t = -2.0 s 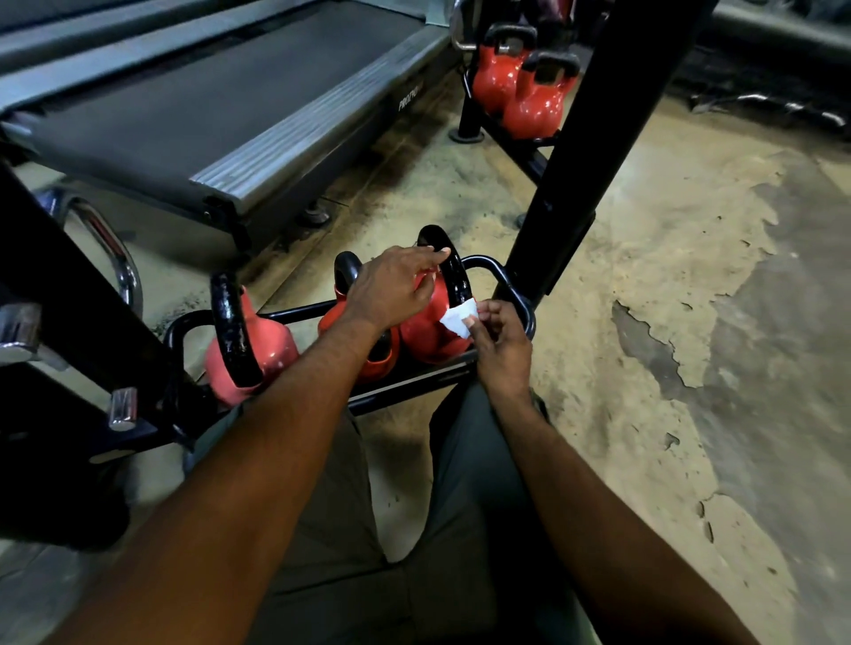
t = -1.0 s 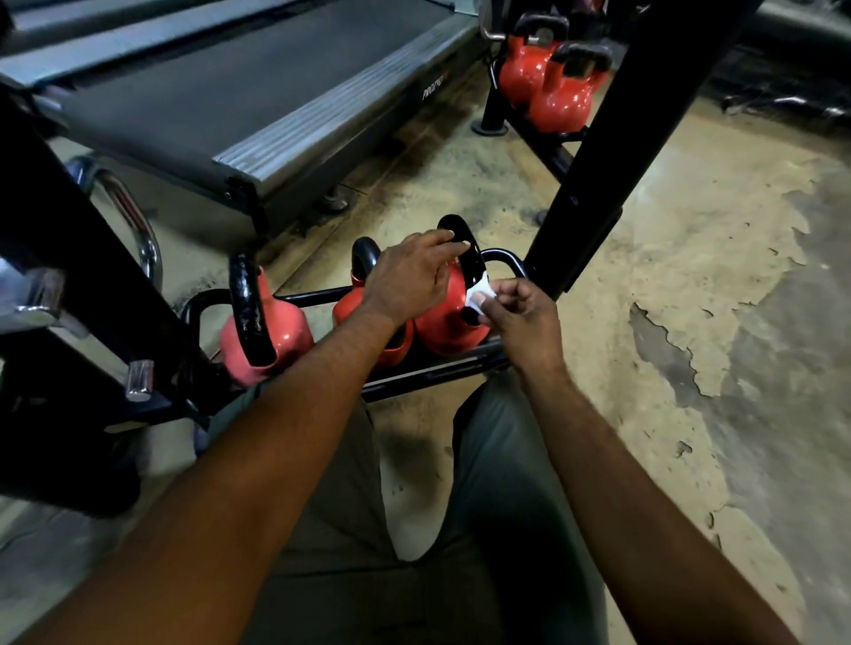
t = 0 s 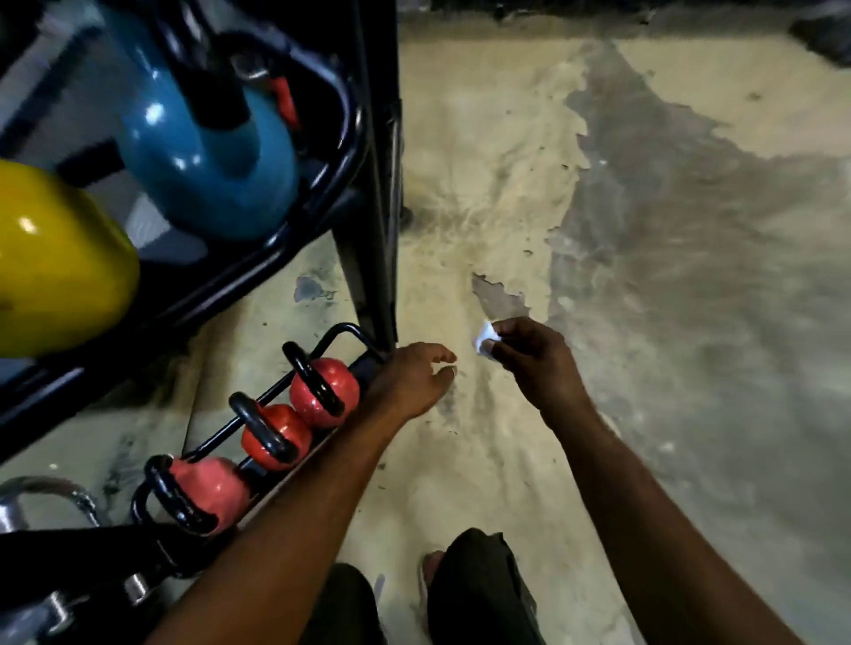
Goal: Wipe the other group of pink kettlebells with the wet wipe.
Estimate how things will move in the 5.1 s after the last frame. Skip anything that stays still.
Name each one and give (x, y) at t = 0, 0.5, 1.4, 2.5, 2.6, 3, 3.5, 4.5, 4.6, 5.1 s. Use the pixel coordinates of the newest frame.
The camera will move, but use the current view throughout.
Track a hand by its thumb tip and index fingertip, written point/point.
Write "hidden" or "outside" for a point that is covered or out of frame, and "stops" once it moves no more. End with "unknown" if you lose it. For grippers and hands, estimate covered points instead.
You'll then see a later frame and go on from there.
white wet wipe: (485, 338) (833, 177) outside outside outside outside outside outside outside outside
left hand: (451, 367)/(454, 357) (639, 263)/(630, 257) outside outside outside outside outside outside outside outside
right hand: (483, 344)/(485, 342) (835, 195)/(850, 177) outside outside outside outside outside outside outside outside

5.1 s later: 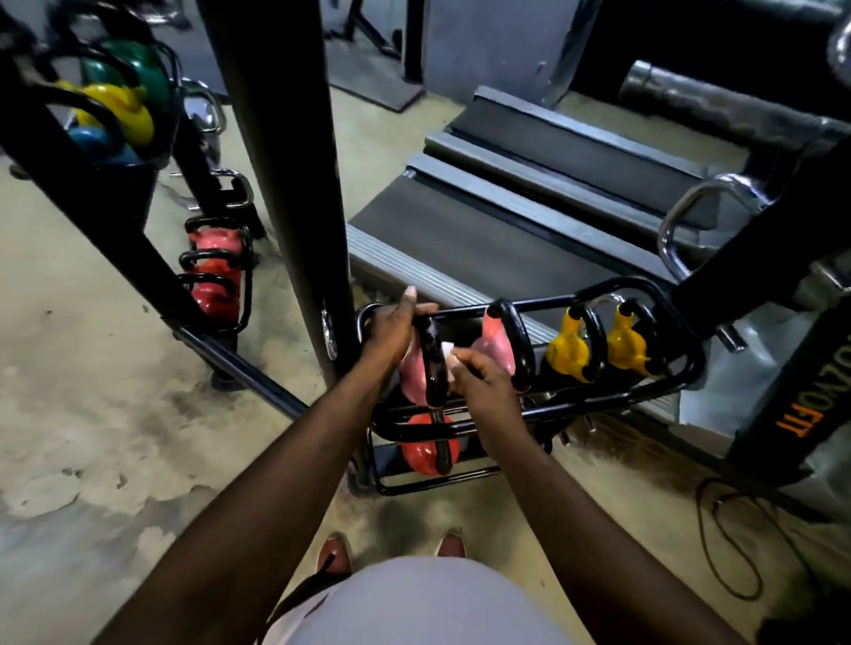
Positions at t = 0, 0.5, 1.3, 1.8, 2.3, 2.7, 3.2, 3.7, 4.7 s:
white wet wipe: (448, 356) (424, 323) (418, 318) (427, 319) (440, 309) (443, 319) (408, 317) (420, 348) (451, 354)
left hand: (411, 296)/(433, 313) (407, 298)/(419, 300) (449, 392)/(451, 360) (441, 394)/(443, 361) (443, 397)/(446, 360) (444, 397)/(445, 361) (428, 412)/(447, 377) (425, 410)/(446, 372) (436, 324)/(440, 312)
right hand: (450, 361)/(440, 358) (438, 342)/(417, 332) (426, 306)/(408, 320) (443, 319)/(426, 318) (445, 324)/(438, 314) (442, 335)/(440, 321) (413, 307)/(407, 312) (415, 337)/(422, 337) (450, 354)/(450, 345)

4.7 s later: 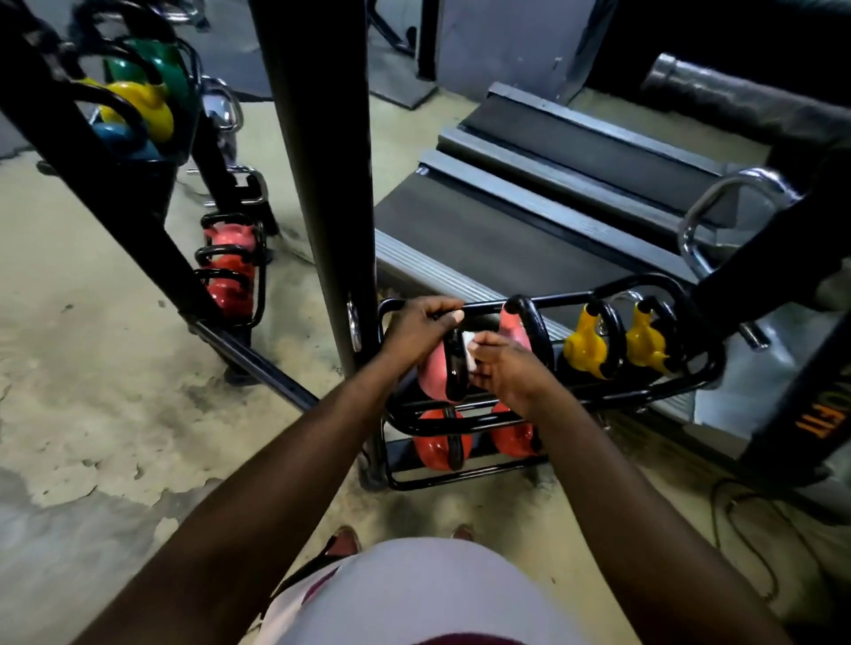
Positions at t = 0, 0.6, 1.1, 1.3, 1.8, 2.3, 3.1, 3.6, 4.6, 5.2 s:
white wet wipe: (469, 348) (453, 362) (451, 369) (454, 345) (452, 400) (469, 337) (531, 331) (542, 378) (537, 357) (542, 346)
left hand: (454, 319)/(457, 307) (463, 311)/(464, 301) (468, 315)/(463, 304) (470, 318)/(464, 305) (463, 317)/(459, 303) (460, 314)/(457, 304) (515, 293)/(516, 280) (541, 310)/(530, 295) stops
right hand: (468, 349)/(469, 340) (446, 378)/(453, 375) (451, 391)/(457, 373) (449, 367)/(457, 353) (460, 412)/(468, 414) (475, 352)/(469, 332) (529, 339)/(533, 330) (537, 374)/(540, 373) (527, 357)/(541, 362) (544, 368)/(544, 348)

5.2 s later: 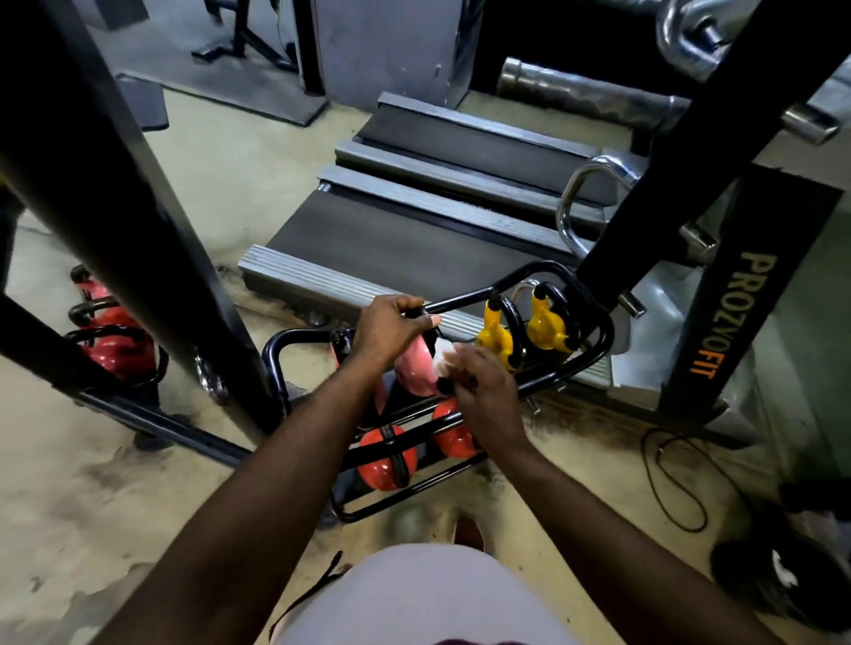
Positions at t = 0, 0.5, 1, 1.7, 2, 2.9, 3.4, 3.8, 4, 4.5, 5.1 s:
white wet wipe: (444, 355) (442, 361) (436, 316) (414, 324) (401, 314) hidden hidden (402, 307) (430, 304) (430, 315) (433, 316)
left hand: (438, 320)/(423, 305) (425, 309)/(424, 308) (454, 373)/(449, 349) (456, 385)/(455, 362) stops
right hand: (450, 377)/(447, 357) (445, 364)/(447, 359) (436, 316)/(438, 314) (418, 318)/(412, 324) (402, 306)/(405, 314) (437, 317)/(437, 319) (405, 327)/(400, 317) (405, 304)/(419, 306) (433, 316)/(428, 322) (432, 322)/(444, 319) (410, 330)/(410, 325)

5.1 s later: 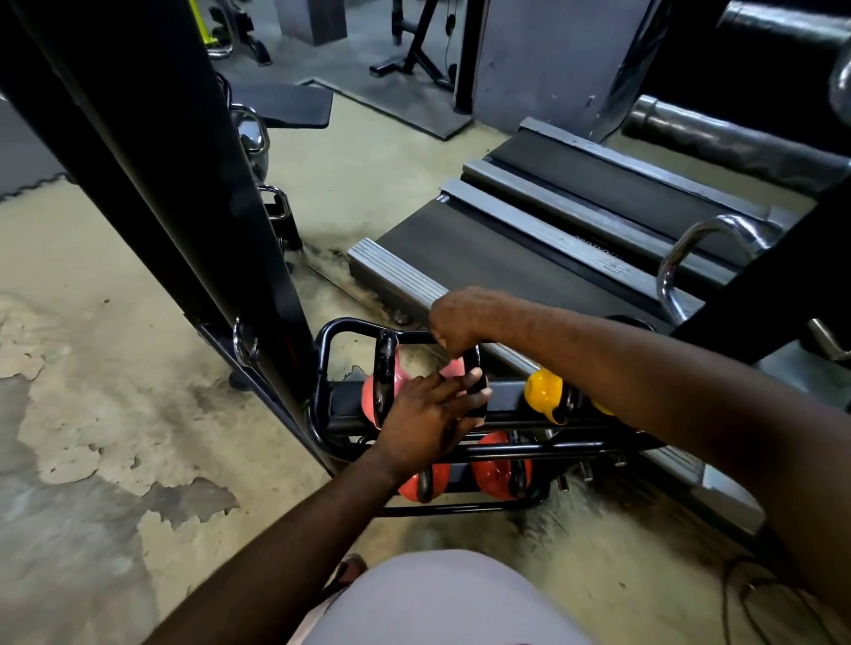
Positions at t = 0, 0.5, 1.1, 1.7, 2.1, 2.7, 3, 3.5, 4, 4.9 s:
white wet wipe: (478, 340) (481, 341) (471, 350) (471, 357) (484, 364) (491, 365) (482, 386) (475, 388) (486, 393) (492, 385)
left hand: (479, 417)/(488, 392) (465, 365)/(473, 341) (471, 332)/(469, 335) (481, 332)/(469, 333) (479, 330)/(466, 331) (489, 337)/(476, 328) (484, 333)/(480, 329) (490, 348)/(481, 337) (488, 345)/(485, 333) (492, 360)/(486, 331)
right hand: (450, 348)/(453, 342) (483, 360)/(481, 352) (481, 357)/(479, 355) (484, 362)/(480, 358) (487, 367)/(486, 365) (487, 373)/(481, 374) (488, 390)/(490, 393) (481, 399)/(483, 393) (490, 399)/(489, 398) (488, 398)/(475, 392)

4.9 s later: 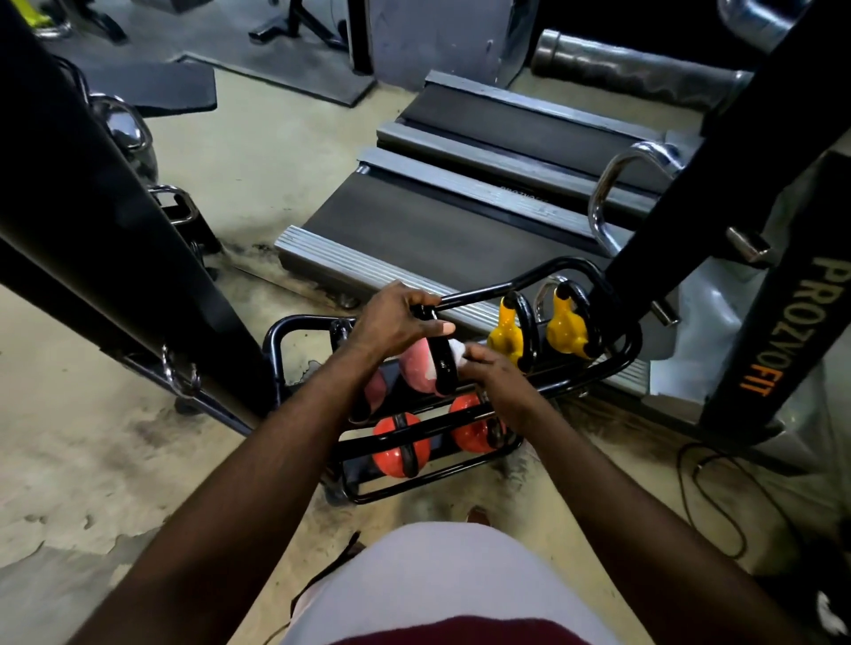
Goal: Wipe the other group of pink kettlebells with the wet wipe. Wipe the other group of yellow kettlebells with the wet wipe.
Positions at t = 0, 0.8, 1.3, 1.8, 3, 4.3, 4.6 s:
white wet wipe: (457, 352) (446, 381) (457, 345) (539, 318) (549, 361) (543, 353) (530, 294)
left hand: (453, 328)/(440, 300) (452, 327)/(440, 298) (449, 326)/(440, 302) (467, 302)/(464, 288) (535, 309)/(519, 296) (523, 296)/(518, 292) (533, 337)/(529, 319)
right hand: (456, 366)/(443, 362) (459, 383)/(461, 379) (459, 358)/(447, 350) (542, 321)/(538, 318) (546, 362)/(543, 352) (542, 353)/(543, 350) (528, 305)/(519, 289)

